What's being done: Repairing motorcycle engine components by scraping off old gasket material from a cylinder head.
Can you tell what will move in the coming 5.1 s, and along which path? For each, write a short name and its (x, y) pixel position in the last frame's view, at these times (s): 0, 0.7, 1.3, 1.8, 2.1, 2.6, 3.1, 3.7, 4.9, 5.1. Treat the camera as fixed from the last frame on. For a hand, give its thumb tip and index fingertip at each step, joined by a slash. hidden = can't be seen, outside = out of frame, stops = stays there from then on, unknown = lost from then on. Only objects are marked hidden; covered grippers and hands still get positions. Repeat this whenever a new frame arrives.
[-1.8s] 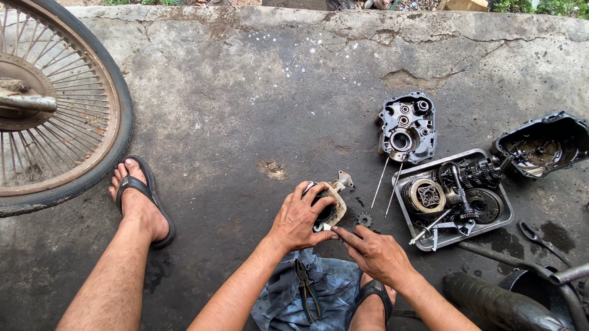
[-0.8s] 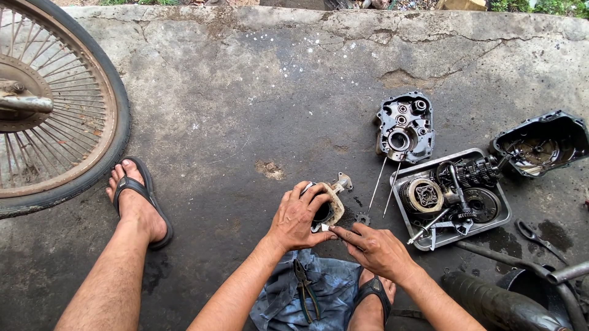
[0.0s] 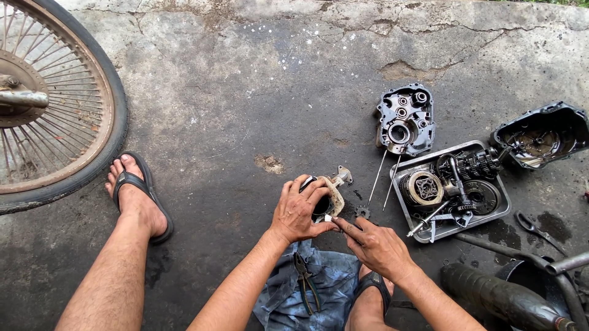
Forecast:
blue-handled scraper knife: (339, 224) (340, 222) (339, 224) (340, 221) (339, 221) (341, 216) (351, 225) (338, 225) stops
right hand: (346, 241)/(334, 217) (346, 239)/(336, 214) (347, 241)/(332, 219) (345, 237)/(334, 213) (345, 235)/(333, 212) (344, 232)/(337, 208) (355, 228)/(350, 206) (342, 241)/(329, 218) (344, 241)/(326, 223) (345, 240)/(327, 223)

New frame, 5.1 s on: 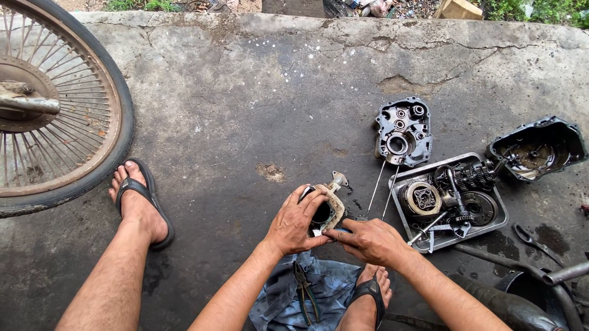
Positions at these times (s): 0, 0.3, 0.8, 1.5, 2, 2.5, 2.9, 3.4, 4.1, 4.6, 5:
left hand: (330, 239)/(325, 195) (330, 239)/(325, 196) (329, 236)/(324, 195) (330, 240)/(325, 194) (329, 235)/(325, 194) (329, 238)/(324, 195) (331, 237)/(325, 196) (329, 234)/(324, 195) (329, 238)/(325, 194) (325, 234)/(324, 194) (320, 244)/(305, 191)

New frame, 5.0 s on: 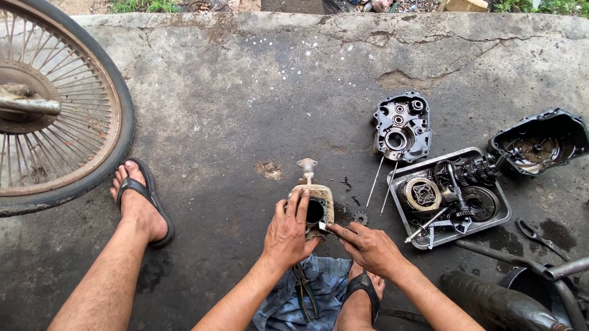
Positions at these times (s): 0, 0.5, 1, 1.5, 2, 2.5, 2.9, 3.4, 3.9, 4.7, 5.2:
blue-handled scraper knife: (336, 230) (345, 236) (334, 230) (332, 226) hidden hidden hidden (334, 228) (333, 236) (330, 249) (331, 249)
left hand: (321, 242)/(304, 190) (328, 242)/(296, 186) (342, 216)/(290, 185) (339, 214)/(293, 186) (340, 212)/(296, 186) (340, 213)/(296, 187) (336, 212)/(295, 187) (342, 217)/(292, 187) stops
right hand: (343, 244)/(328, 222) (345, 231)/(336, 221) (330, 226)/(331, 230) (329, 225)/(330, 230) (329, 225)/(329, 230) (330, 224)/(329, 229) (328, 223)/(328, 229) (332, 231)/(335, 238) (330, 227)/(331, 232) stops

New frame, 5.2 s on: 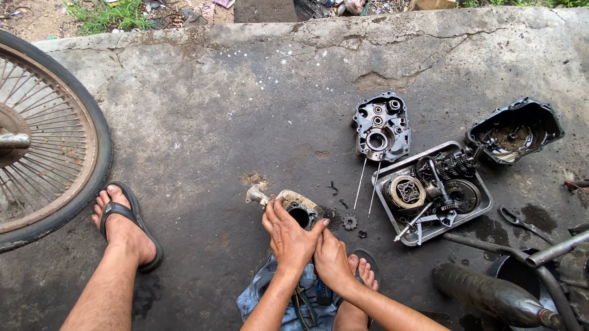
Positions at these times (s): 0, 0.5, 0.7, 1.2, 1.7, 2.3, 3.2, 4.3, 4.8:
blue-handled scraper knife: (320, 257) (320, 258) (320, 258) (320, 257) (320, 258) (329, 244) (337, 236) (321, 233) (316, 233)
left hand: (327, 222)/(279, 200) (324, 221)/(279, 199) (328, 222)/(280, 199) (328, 222)/(281, 199) (324, 221)/(280, 199) (278, 198)/(278, 196) (321, 243)/(289, 191) (296, 247)/(289, 195) (315, 244)/(290, 199)
right hand: (318, 233)/(318, 237) (316, 232)/(317, 236) (318, 233)/(318, 236) (318, 233)/(318, 237) (315, 236)/(318, 238) (321, 247)/(331, 252) (338, 241)/(330, 220) (329, 244)/(316, 230) (326, 242)/(311, 231)

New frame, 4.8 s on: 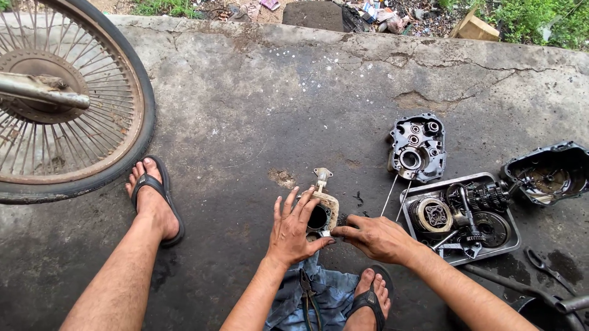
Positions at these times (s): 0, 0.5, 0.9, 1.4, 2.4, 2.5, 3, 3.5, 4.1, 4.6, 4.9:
left hand: (334, 244)/(316, 196) (341, 242)/(325, 192) (340, 240)/(330, 199) (341, 239)/(330, 199) (339, 236)/(332, 198) (340, 237)/(332, 197) (342, 237)/(332, 196) (344, 238)/(333, 195) (340, 235)/(332, 196) stops
right hand: (346, 244)/(333, 231) (350, 243)/(337, 231) (351, 244)/(340, 233) (353, 244)/(342, 233) (352, 241)/(344, 231) (353, 242)/(345, 231) (356, 242)/(341, 230) (355, 242)/(344, 231) (351, 242)/(344, 230) (349, 240)/(342, 227) (351, 240)/(340, 225)

